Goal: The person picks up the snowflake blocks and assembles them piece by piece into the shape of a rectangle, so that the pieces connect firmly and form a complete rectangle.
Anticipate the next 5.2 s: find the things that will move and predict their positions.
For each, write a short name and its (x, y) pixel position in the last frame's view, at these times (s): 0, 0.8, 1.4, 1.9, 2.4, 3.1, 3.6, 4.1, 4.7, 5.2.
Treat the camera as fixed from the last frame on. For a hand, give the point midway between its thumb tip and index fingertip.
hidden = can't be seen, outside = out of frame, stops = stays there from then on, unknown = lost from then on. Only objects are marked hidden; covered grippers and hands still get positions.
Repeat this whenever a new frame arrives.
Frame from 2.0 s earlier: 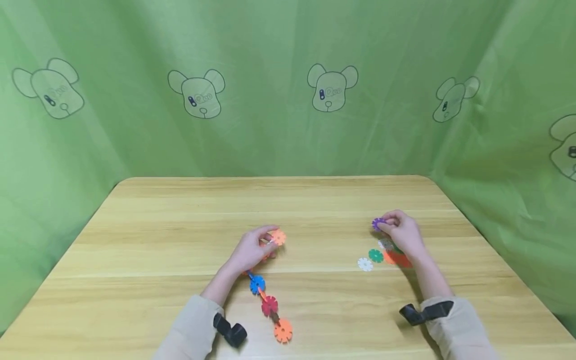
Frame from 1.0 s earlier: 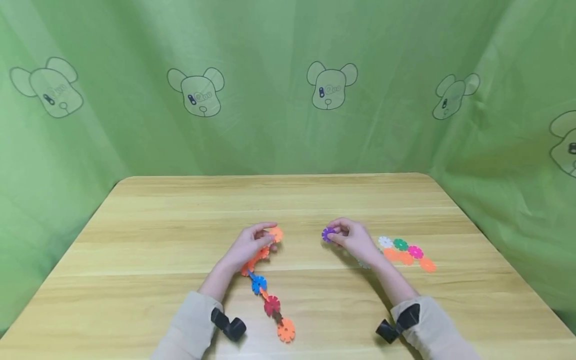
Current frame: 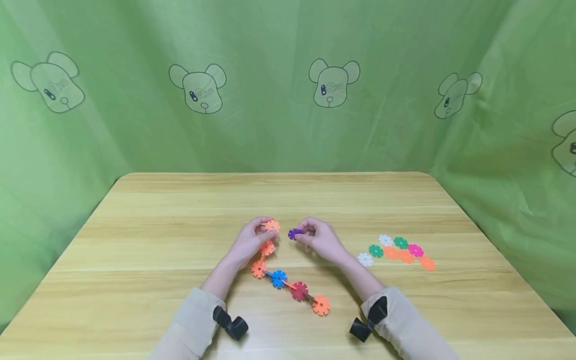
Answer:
multicolored snowflake block assembly: (272, 275) (275, 275) (276, 275) (277, 276) (278, 277) stops
purple snowflake block: (295, 234) (288, 229) (288, 230) (287, 231) (287, 232) (284, 237) (281, 234) stops
white snowflake block: (364, 259) (364, 259) (364, 259) (364, 259) (364, 259) (364, 259) (364, 259) (364, 259) (366, 260) (346, 245)
right hand: (310, 235) (304, 231) (302, 233) (302, 234) (301, 234) (322, 232) (370, 239) (374, 256) (375, 259) (355, 245)

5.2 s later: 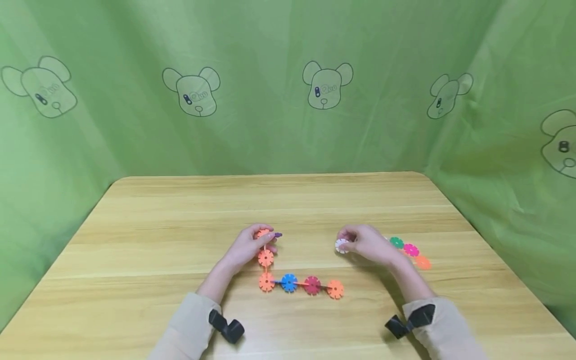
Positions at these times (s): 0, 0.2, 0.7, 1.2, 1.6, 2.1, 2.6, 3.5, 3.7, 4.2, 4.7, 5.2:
white snowflake block: (342, 246) (327, 241) (294, 234) (289, 235) (287, 233) (286, 234) (284, 235) (282, 237) stops
right hand: (351, 245) (338, 241) (307, 232) (301, 231) (301, 228) (299, 230) (298, 231) (298, 233) (297, 235) (302, 235) (347, 224) (383, 237)

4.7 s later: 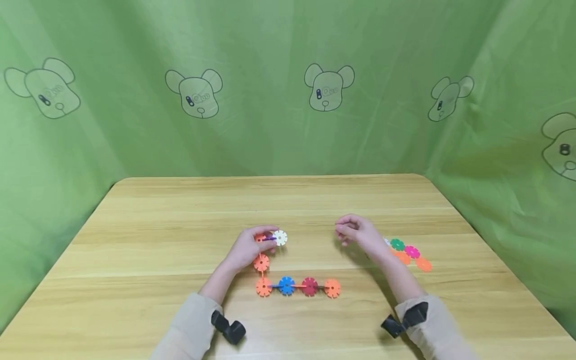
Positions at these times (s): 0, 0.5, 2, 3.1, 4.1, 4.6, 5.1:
green snowflake block: (373, 254) (373, 254) (338, 245) (295, 239) stops
right hand: (349, 225) (384, 239) (349, 242) (309, 239) stops

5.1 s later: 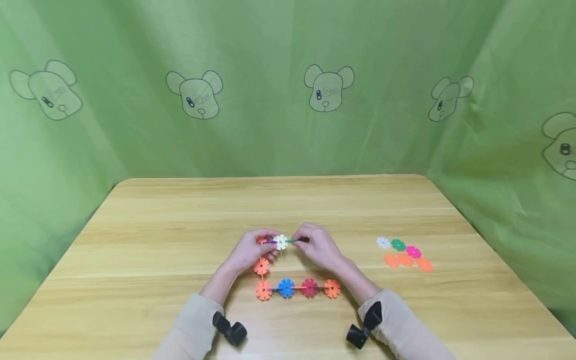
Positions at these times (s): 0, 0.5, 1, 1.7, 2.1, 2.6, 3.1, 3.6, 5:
white snowflake block: (383, 243) (383, 243) (383, 243) (383, 243) (383, 243) (383, 243) (384, 242) (376, 242) (305, 240)
right hand: (307, 242) (306, 243) (304, 244) (326, 242) (366, 236) (396, 234) (394, 241) (387, 238) (318, 238)

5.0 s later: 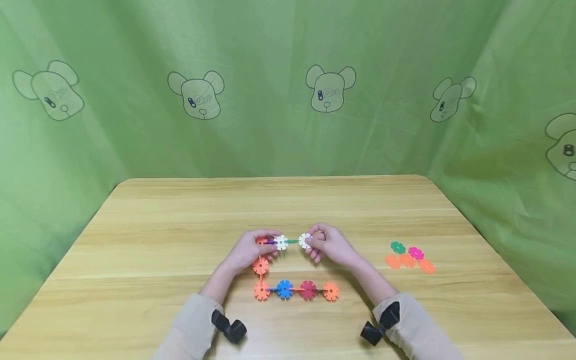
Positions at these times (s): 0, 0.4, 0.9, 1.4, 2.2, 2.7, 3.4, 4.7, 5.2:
green snowflake block: (292, 241) (292, 241) (292, 242) (293, 242) (288, 245) (281, 243) stops
white snowflake block: (306, 241) (305, 241) (304, 242) (303, 240) (297, 244) (290, 240) stops
orange snowflake block: (393, 261) (393, 261) (393, 261) (393, 261) (393, 261) (393, 261) (393, 261) (365, 253) (332, 241)
right hand: (320, 238) (318, 238) (318, 238) (316, 239) (311, 240) (331, 238) (398, 246) (377, 248) (344, 238)

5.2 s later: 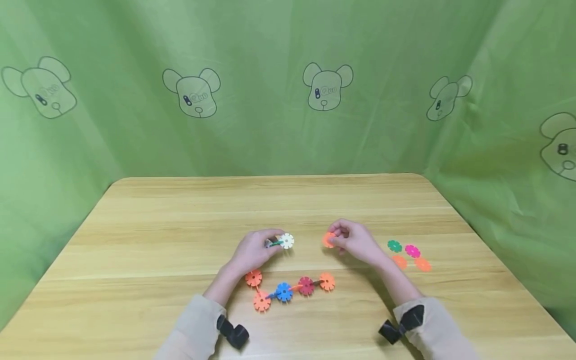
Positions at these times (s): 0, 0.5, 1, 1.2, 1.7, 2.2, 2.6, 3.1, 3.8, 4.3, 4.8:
orange snowflake block: (329, 240) (305, 238) (300, 239) (300, 240) (299, 241) stops
right hand: (342, 237) (320, 236) (315, 238) (315, 240) (314, 242) (313, 243) (313, 244) (312, 244) (357, 233) (399, 229) (406, 243)

